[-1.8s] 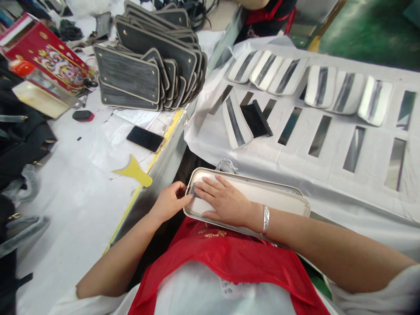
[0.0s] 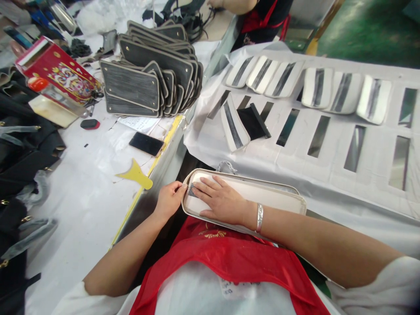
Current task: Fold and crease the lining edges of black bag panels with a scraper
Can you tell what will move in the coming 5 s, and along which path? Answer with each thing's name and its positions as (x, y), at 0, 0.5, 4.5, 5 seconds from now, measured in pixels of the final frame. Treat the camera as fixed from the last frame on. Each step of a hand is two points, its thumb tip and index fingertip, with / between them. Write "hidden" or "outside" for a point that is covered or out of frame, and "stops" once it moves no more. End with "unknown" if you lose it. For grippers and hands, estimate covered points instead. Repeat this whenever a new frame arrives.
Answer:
black bag with white-lined, grey-striped base panel: (243, 200) (244, 202) (229, 202) (228, 204)
left hand: (187, 185)/(186, 192) (184, 186)/(186, 193) (277, 235)/(292, 210) (274, 233)/(291, 210)
right hand: (200, 214)/(192, 191) (201, 215)/(193, 192) (291, 201)/(277, 203) (300, 218)/(297, 224)

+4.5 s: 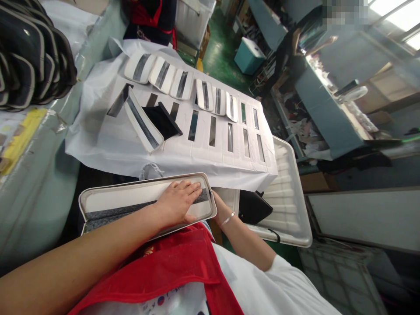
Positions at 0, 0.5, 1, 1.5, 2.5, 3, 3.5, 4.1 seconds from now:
left hand: (196, 215)/(202, 190) (194, 214)/(201, 190) (193, 215)/(201, 189) (193, 215)/(200, 190) (196, 214)/(202, 187) (70, 201)/(70, 195) (88, 213)/(77, 213) (142, 212)/(149, 196)
right hand: (201, 183)/(193, 188) (207, 194)/(207, 199) (208, 194)/(209, 200) (211, 192)/(208, 201) (203, 190)/(211, 193) (200, 194)/(210, 195) (199, 190)/(210, 194) (170, 200)/(163, 192)

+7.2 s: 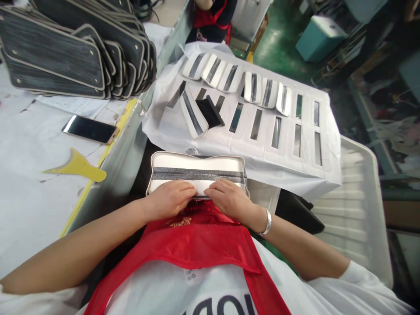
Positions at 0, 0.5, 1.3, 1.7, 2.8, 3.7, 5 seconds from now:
left hand: (190, 198)/(196, 198) (193, 200)/(194, 200) (193, 193)/(192, 196) (200, 192)/(201, 191) (206, 199)/(210, 196) (221, 199)/(217, 197) (223, 170)/(224, 165)
right hand: (210, 196)/(206, 196) (207, 201)/(208, 200) (204, 193)/(208, 197) (208, 191)/(209, 190) (225, 203)/(225, 197) (233, 196)/(237, 201) (244, 179)/(247, 173)

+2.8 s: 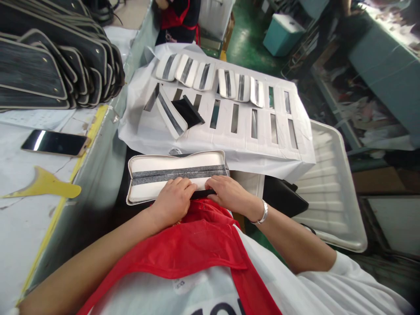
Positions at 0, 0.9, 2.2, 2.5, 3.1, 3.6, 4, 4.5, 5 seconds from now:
left hand: (189, 195)/(194, 192) (205, 193)/(202, 192) (201, 164)/(203, 160) (200, 153)/(203, 152) (202, 154)/(205, 155) (199, 159)/(203, 161) (152, 155)/(160, 152) (144, 154)/(150, 151) (136, 157)/(149, 155)
right hand: (209, 196)/(208, 191) (216, 189)/(220, 192) (224, 170)/(225, 164) (213, 151)/(212, 148) (215, 151)/(210, 153) (215, 161)/(215, 162) (176, 152)/(177, 152) (159, 155)/(160, 157) (158, 155)/(156, 156)

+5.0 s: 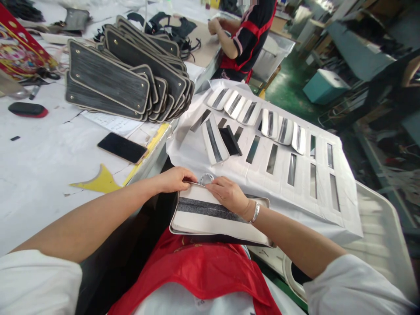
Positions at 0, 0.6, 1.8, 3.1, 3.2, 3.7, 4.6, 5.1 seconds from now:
left hand: (188, 185)/(197, 184) (188, 185)/(197, 182) (191, 191)/(197, 189) (182, 248)/(184, 236) (183, 246)/(183, 236) (182, 241)/(188, 236) (186, 236)/(184, 238) (186, 232)/(185, 214)
right hand: (210, 190)/(205, 189) (209, 189)/(206, 188) (212, 197)/(204, 191) (197, 247)/(198, 241) (197, 246)/(198, 241) (199, 244)/(200, 240) (198, 233)/(200, 235) (200, 242)/(196, 229)

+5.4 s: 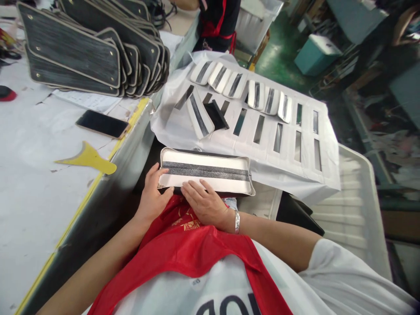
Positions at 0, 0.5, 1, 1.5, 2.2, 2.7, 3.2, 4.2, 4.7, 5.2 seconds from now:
yellow plastic scraper: (88, 157) (88, 157) (88, 157) (88, 157) (88, 157) (88, 157) (88, 157) (90, 158) (188, 161) (203, 151)
left hand: (171, 186)/(169, 171) (174, 185)/(173, 170) (174, 185)/(173, 167) (166, 160)/(159, 148) (163, 147)/(159, 152) (168, 147)/(162, 152) (167, 147)/(165, 152) (97, 170)/(101, 155) (180, 193)/(191, 176) (162, 149)/(173, 148)
right hand: (191, 203)/(182, 191) (222, 201)/(215, 185) (241, 197)/(244, 188) (214, 170)/(212, 165) (170, 159)/(167, 157) (171, 160)/(166, 152) (170, 160)/(166, 157) (178, 177)/(167, 165) (182, 149)/(176, 153) (190, 141)/(197, 145)

